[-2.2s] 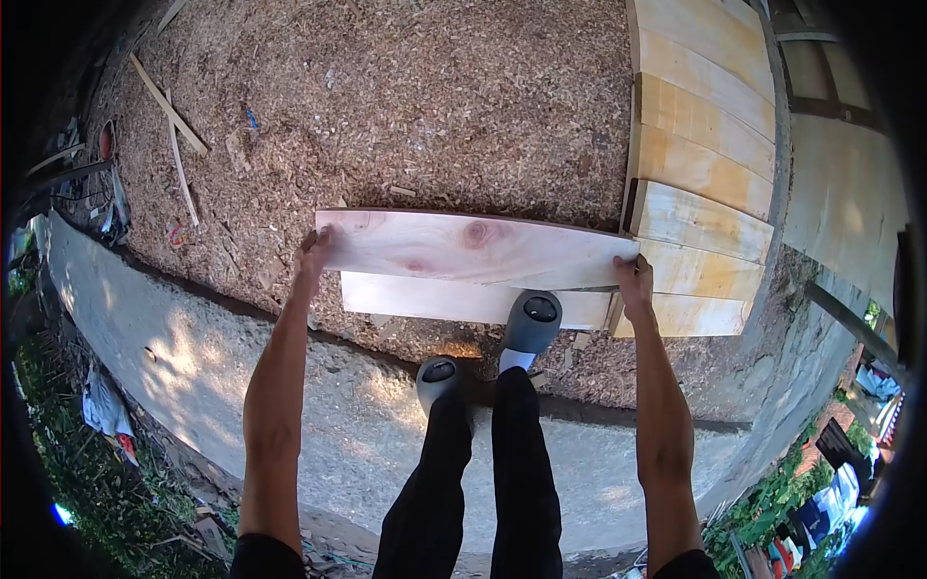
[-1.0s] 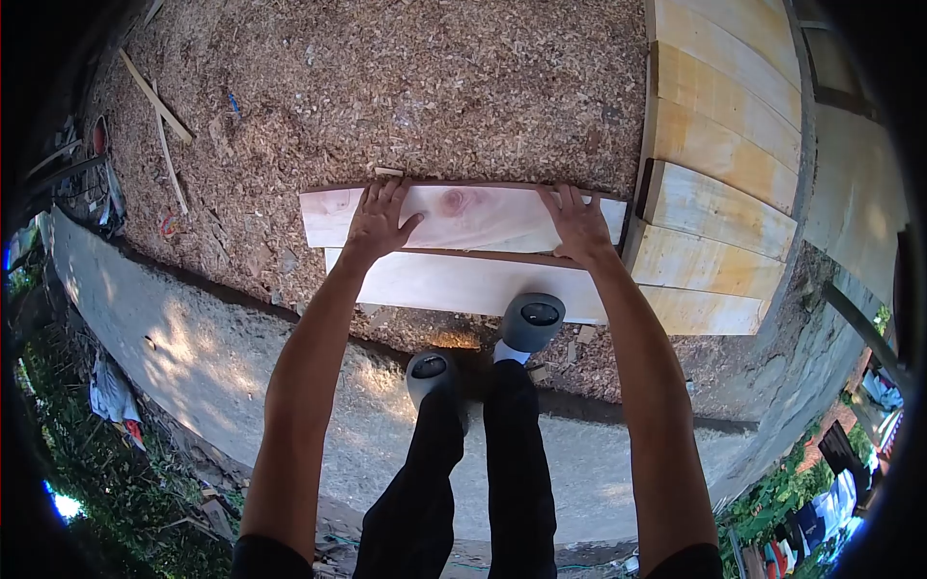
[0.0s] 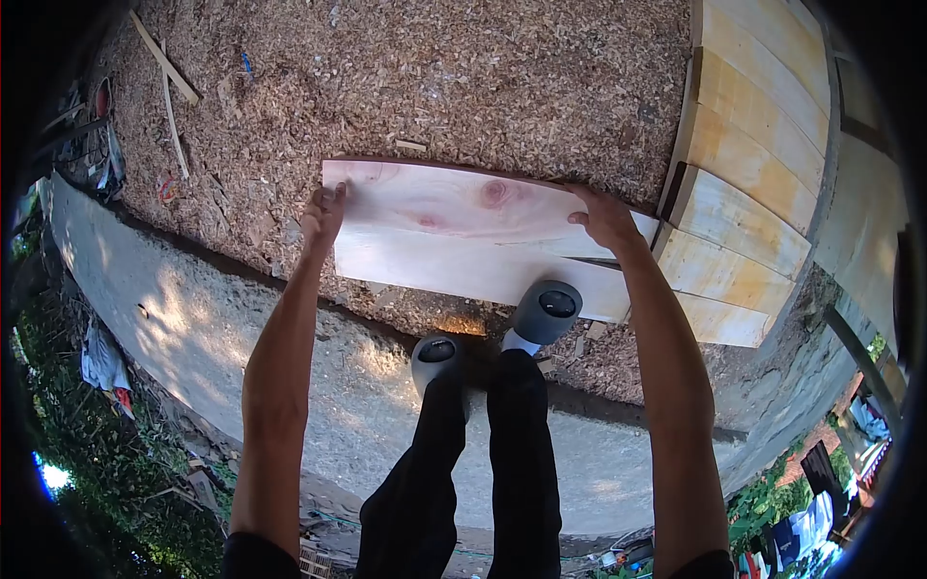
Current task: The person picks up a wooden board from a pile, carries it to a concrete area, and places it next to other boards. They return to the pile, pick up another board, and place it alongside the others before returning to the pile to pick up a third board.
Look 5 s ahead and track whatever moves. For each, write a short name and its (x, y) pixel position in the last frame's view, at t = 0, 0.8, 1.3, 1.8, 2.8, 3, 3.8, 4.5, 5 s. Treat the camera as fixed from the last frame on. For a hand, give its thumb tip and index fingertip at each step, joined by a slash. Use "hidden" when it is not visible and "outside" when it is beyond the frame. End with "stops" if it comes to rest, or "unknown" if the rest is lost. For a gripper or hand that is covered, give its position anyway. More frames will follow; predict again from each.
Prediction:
left hand: (340, 188)/(331, 201) (351, 482)/(351, 456) outside outside (140, 545)/(147, 537) (118, 505)/(125, 499) unknown
right hand: (572, 218)/(573, 188) (551, 518)/(558, 498) outside outside unknown

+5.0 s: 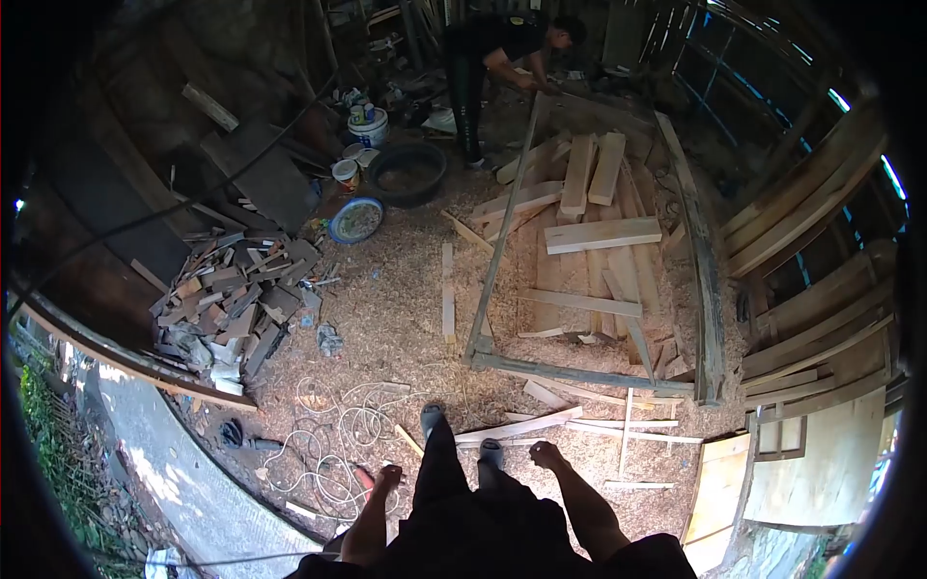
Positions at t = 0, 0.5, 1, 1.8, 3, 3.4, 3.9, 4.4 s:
left hand: (401, 467)/(403, 468) (371, 387)/(371, 390) (422, 306)/(421, 309) (431, 227)/(429, 230) (541, 198)/(536, 204) (581, 203)/(576, 207) (609, 217)/(604, 221) (616, 221)/(613, 229)
right hand: (529, 449)/(531, 450) (502, 442)/(502, 444) (470, 414)/(465, 417) (433, 345)/(432, 348) (533, 262)/(533, 278) (569, 237)/(568, 251) (608, 228)/(609, 245) (612, 230)/(610, 241)

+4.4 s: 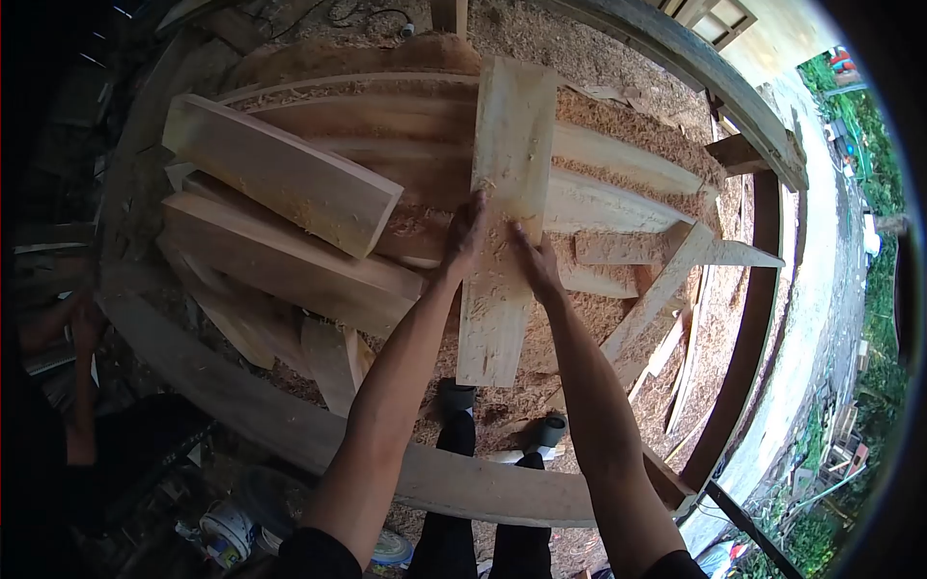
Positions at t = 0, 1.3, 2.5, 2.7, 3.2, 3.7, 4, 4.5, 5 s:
pale yellow-stained wooden board: (505, 217) outside outside outside outside outside outside outside outside
left hand: (480, 197)/(478, 199) outside unknown
right hand: (518, 227)/(521, 227) outside outside outside outside outside outside outside outside

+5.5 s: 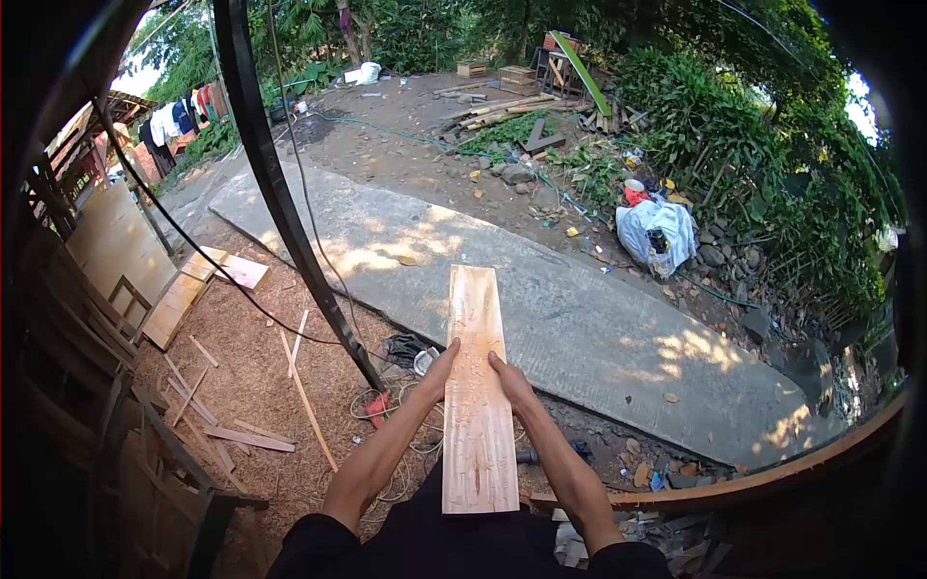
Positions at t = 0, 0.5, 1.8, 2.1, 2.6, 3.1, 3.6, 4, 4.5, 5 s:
pale yellow-stained wooden board: (477, 385) (477, 262) (366, 159) (334, 156) (284, 166) (248, 175) (213, 203) (196, 217) (187, 226) (204, 253)
left hand: (460, 339)/(481, 347) (461, 227)/(476, 237) (344, 147)/(352, 151) (314, 145)/(322, 149) (263, 166)/(269, 171) (230, 177)/(237, 180) (198, 201)/(205, 204) (183, 218)/(190, 220) (178, 228)/(186, 230) (196, 258)/(204, 264)
right hand: (493, 353)/(480, 361) (487, 236)/(478, 247) (360, 149)/(359, 161) (330, 146)/(328, 157) (277, 152)/(277, 163) (241, 163)/(243, 173) (208, 194)/(212, 203) (191, 206)/(194, 216) (184, 218)/(188, 225) (201, 244)/(204, 250)

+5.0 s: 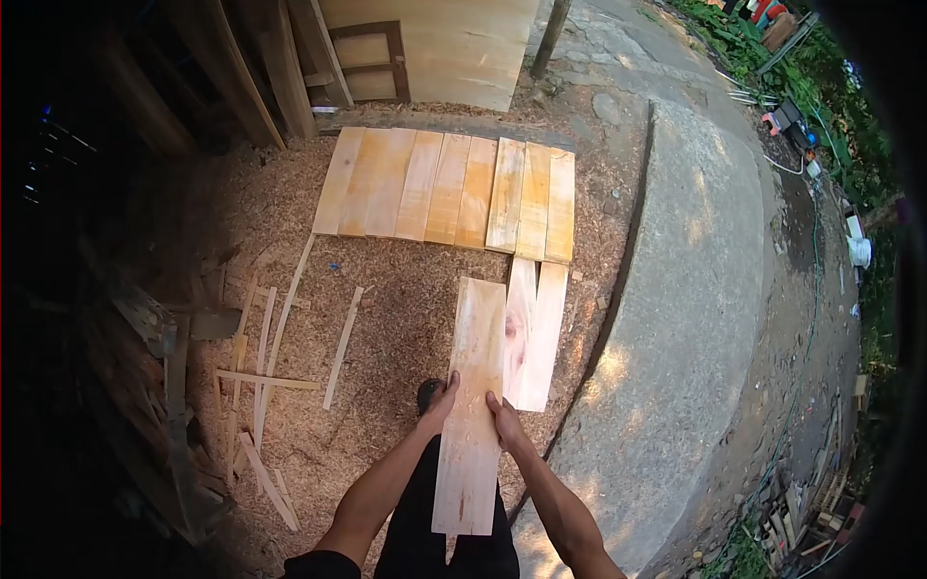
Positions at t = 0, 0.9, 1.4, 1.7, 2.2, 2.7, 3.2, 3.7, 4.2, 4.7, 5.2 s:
pale yellow-stained wooden board: (472, 405) (474, 373) (480, 347) (485, 339) (488, 336) stops
left hand: (454, 375)/(457, 384) (465, 357)/(462, 363) (476, 331)/(475, 336) (478, 316)/(477, 322) (479, 314)/(477, 320) (475, 342)/(470, 336) (457, 399)/(463, 406) (458, 394)/(467, 399) (474, 390)/(459, 382) stops
right hand: (491, 394)/(485, 395) (487, 368)/(484, 366) (494, 341)/(491, 339) (498, 326)/(496, 327) (498, 331)/(502, 328) (493, 371)/(495, 361) (489, 408)/(484, 413) (485, 401)/(481, 403) (491, 392)/(505, 375) stops

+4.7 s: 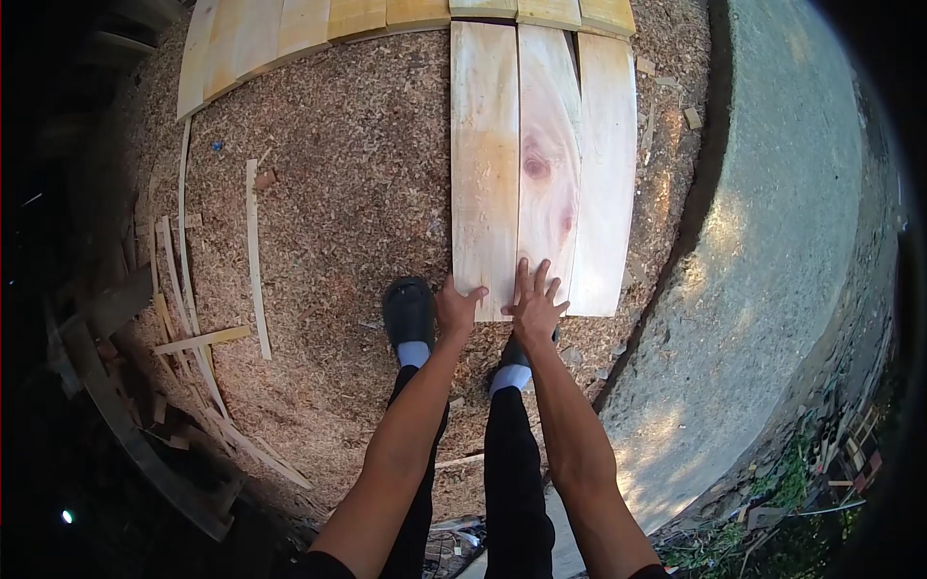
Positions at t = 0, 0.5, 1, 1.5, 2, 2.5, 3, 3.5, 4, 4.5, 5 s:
pale yellow-stained wooden board: (485, 171) (483, 169) (438, 188) stops
left hand: (484, 293)/(463, 280) (479, 298)/(458, 279) (329, 484)/(336, 465) (143, 565)/(154, 558) (181, 544)/(186, 539) (54, 435)/(61, 430) (88, 409)/(94, 414) unknown
right hand: (509, 311)/(526, 263) (511, 312)/(529, 262) (597, 494)/(606, 466) unknown

